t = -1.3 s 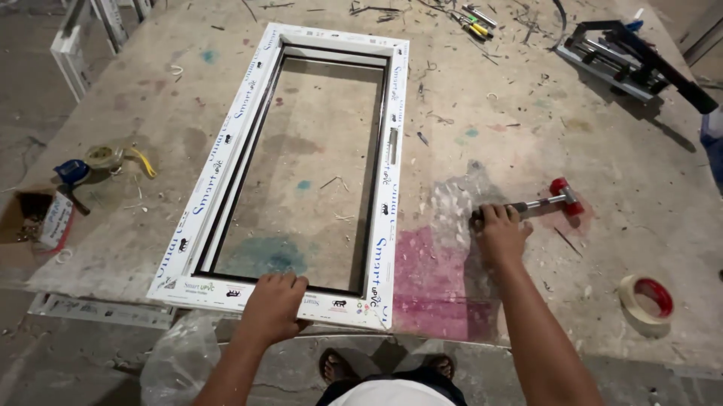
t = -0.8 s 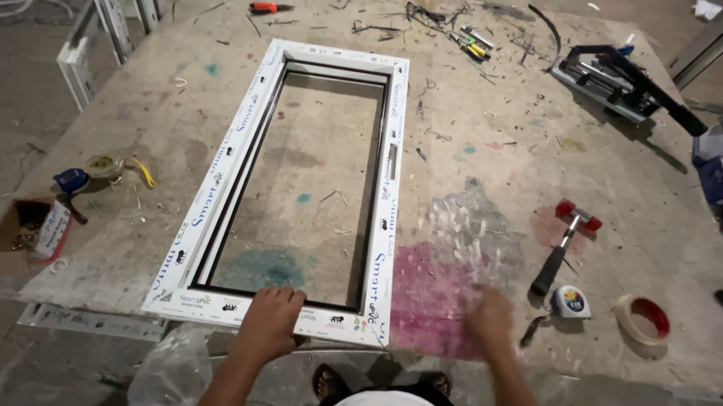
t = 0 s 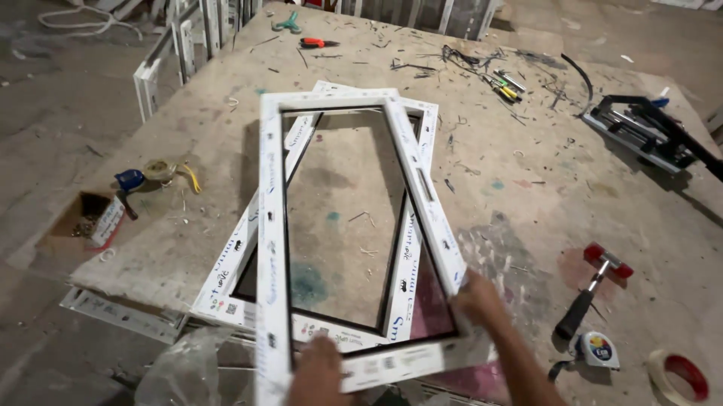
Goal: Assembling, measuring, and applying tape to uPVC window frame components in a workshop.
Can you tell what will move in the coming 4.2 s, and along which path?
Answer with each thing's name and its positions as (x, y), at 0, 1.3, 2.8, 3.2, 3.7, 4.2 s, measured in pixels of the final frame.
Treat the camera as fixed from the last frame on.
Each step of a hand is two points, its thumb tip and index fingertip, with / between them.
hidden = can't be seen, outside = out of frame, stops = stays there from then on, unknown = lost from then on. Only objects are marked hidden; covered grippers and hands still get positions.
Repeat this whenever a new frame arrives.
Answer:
white uPVC window sash frame with handle slot: (356, 226) (335, 217) (311, 228) stops
blue and white tape measure: (598, 350) (598, 350) (538, 342) (458, 386) outside outside
left hand: (349, 388)/(330, 336) (415, 334)/(396, 294) (515, 313)/(512, 330) (464, 357)/(456, 361) (455, 193)/(454, 199) (466, 208)/(466, 215)
right hand: (453, 294)/(462, 272) (481, 274)/(500, 249) (561, 343)/(559, 319) (470, 376)/(469, 362) outside outside

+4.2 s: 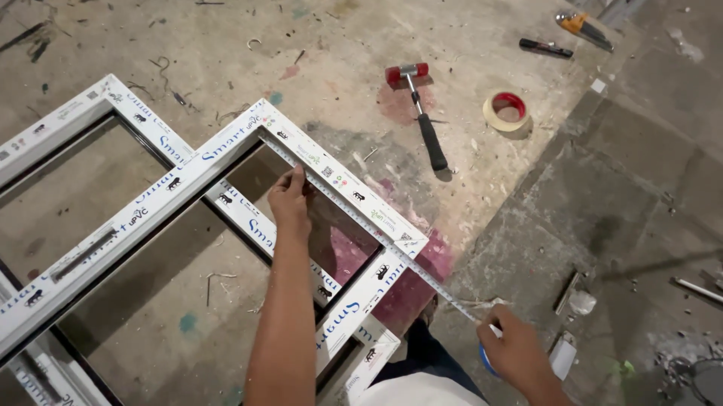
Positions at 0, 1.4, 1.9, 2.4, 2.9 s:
blue and white tape measure: (491, 354) (441, 284) (440, 269) stops
left hand: (298, 167)/(304, 171) (308, 157)/(317, 160) (312, 154)/(320, 157) stops
right hand: (480, 326)/(489, 323) (435, 250)/(434, 257) (434, 247)/(435, 250) (433, 251)/(440, 256) (433, 253)/(440, 257)

